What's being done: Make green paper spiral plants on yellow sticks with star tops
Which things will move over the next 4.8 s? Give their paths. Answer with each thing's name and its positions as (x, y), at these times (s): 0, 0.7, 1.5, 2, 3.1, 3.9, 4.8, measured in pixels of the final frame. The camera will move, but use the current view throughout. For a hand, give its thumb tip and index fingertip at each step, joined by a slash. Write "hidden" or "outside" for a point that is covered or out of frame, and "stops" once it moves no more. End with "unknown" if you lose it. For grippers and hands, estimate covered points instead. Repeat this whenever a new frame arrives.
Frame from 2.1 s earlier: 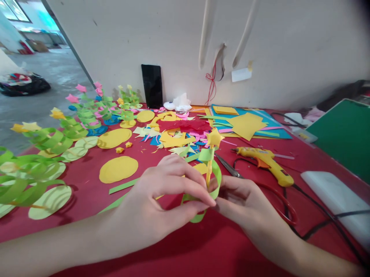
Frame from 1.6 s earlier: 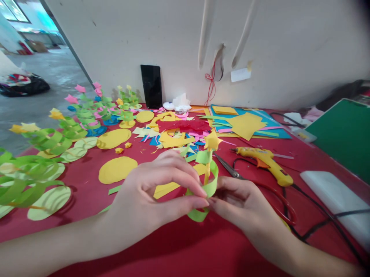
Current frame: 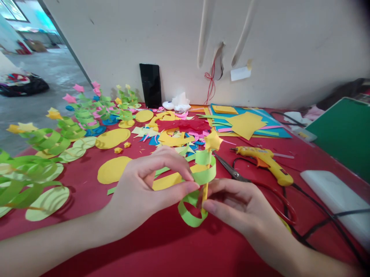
yellow star-topped stick with green paper spiral: (205, 177) (197, 184) (195, 184) (201, 171) (206, 168) (208, 170) (208, 170)
left hand: (194, 185)/(190, 187) (196, 189)/(174, 175) (192, 184)/(172, 177) (167, 166)/(167, 191) (192, 200)/(207, 168) (194, 199)/(206, 171) (194, 200)/(207, 172)
right hand: (200, 206)/(203, 204) (193, 220)/(195, 210) (192, 218)/(199, 220) (197, 198)/(200, 198) (200, 193)/(202, 184) (200, 196)/(206, 190) (202, 195)/(200, 189)

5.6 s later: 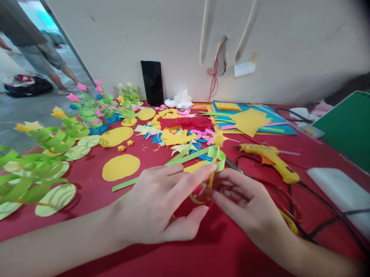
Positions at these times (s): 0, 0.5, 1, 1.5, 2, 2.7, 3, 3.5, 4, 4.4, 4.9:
yellow star-topped stick with green paper spiral: (214, 168) (209, 174) (207, 178) (207, 180) (206, 179) (204, 178) stops
left hand: (199, 202)/(212, 170) (196, 182)/(184, 189) (199, 180)/(170, 192) (202, 182)/(172, 192) (203, 180)/(173, 192) (202, 181)/(176, 198) (202, 185)/(180, 204) (202, 182)/(180, 203) (203, 181)/(183, 203) (202, 181)/(182, 206) (201, 180)/(182, 209)
right hand: (208, 192)/(205, 188) (204, 200)/(203, 197) (204, 206)/(197, 201) (206, 206)/(199, 206) (205, 205)/(197, 205) (204, 204)/(193, 202) (206, 204)/(194, 198) (205, 202)/(195, 198) stops

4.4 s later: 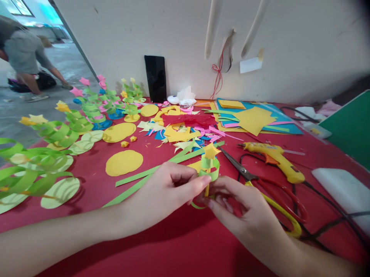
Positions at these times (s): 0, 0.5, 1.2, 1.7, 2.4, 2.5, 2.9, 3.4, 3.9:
left hand: (207, 178)/(187, 202) (206, 177)/(187, 205) (206, 176)/(188, 208) (206, 176)/(189, 208) stops

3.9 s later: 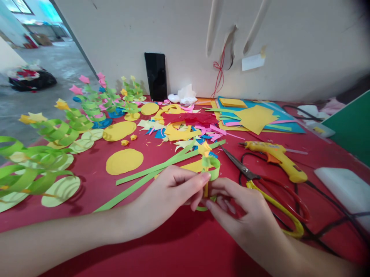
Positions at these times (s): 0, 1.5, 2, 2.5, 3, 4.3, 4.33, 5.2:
yellow star-topped stick with green paper spiral: (208, 173) (208, 171) (208, 170) (208, 172) (208, 172) (221, 156) (221, 155) (219, 157)
left hand: (208, 174)/(192, 209) (207, 173)/(191, 207) (208, 177)/(192, 209) (209, 175)/(192, 207) (209, 174)/(190, 208) (194, 164)/(195, 181) (194, 163)/(195, 178) (211, 183)/(211, 186)
right hand: (207, 201)/(202, 201) (205, 199)/(195, 192) (206, 197)/(197, 193) (206, 203)/(201, 200) (205, 200)/(201, 199) (216, 179)/(212, 173) (217, 178)/(214, 172) (211, 178)/(209, 180)

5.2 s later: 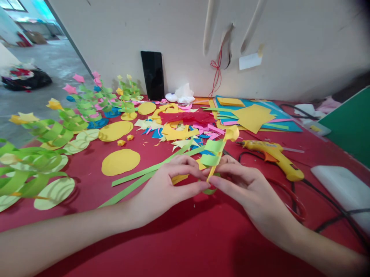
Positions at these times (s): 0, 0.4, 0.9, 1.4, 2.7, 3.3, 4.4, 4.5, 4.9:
yellow star-topped stick with green paper spiral: (216, 157) (209, 152) (210, 154) (210, 156) (210, 154) (218, 148) (210, 143) (210, 143) (206, 147)
left hand: (208, 183)/(208, 186) (203, 173)/(203, 178) (204, 174)/(206, 179) (206, 178)/(210, 183) (196, 162)/(191, 163) (197, 173)/(189, 188) (196, 171)/(190, 179) (192, 165)/(189, 163) (198, 166)/(194, 170)
right hand: (208, 178)/(206, 180) (219, 164)/(218, 163) (211, 172)/(206, 167) (213, 174)/(205, 167) (215, 168)/(216, 173) (216, 164)/(214, 166) (210, 172)/(208, 180) (210, 172)/(208, 182) (207, 177)/(205, 189)

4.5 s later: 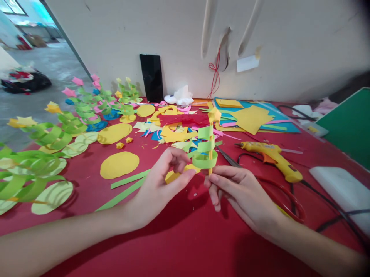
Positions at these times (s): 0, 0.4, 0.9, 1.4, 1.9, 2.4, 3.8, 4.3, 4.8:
yellow star-topped stick with green paper spiral: (208, 145) (204, 150) (200, 153) (199, 156) (199, 155) (197, 156) (196, 155) stops
left hand: (191, 168)/(187, 166) (196, 169)/(193, 173) (201, 172)/(192, 178) (199, 173)/(197, 179) (199, 174)/(197, 179) (204, 179)/(196, 177) stops
right hand: (208, 175)/(206, 184) (206, 180)/(204, 192) (203, 183)/(202, 195) (200, 185)/(200, 197) (199, 184)/(200, 198) (200, 186)/(202, 199) (201, 184)/(200, 197) (200, 185)/(199, 199) (230, 179)/(224, 177)

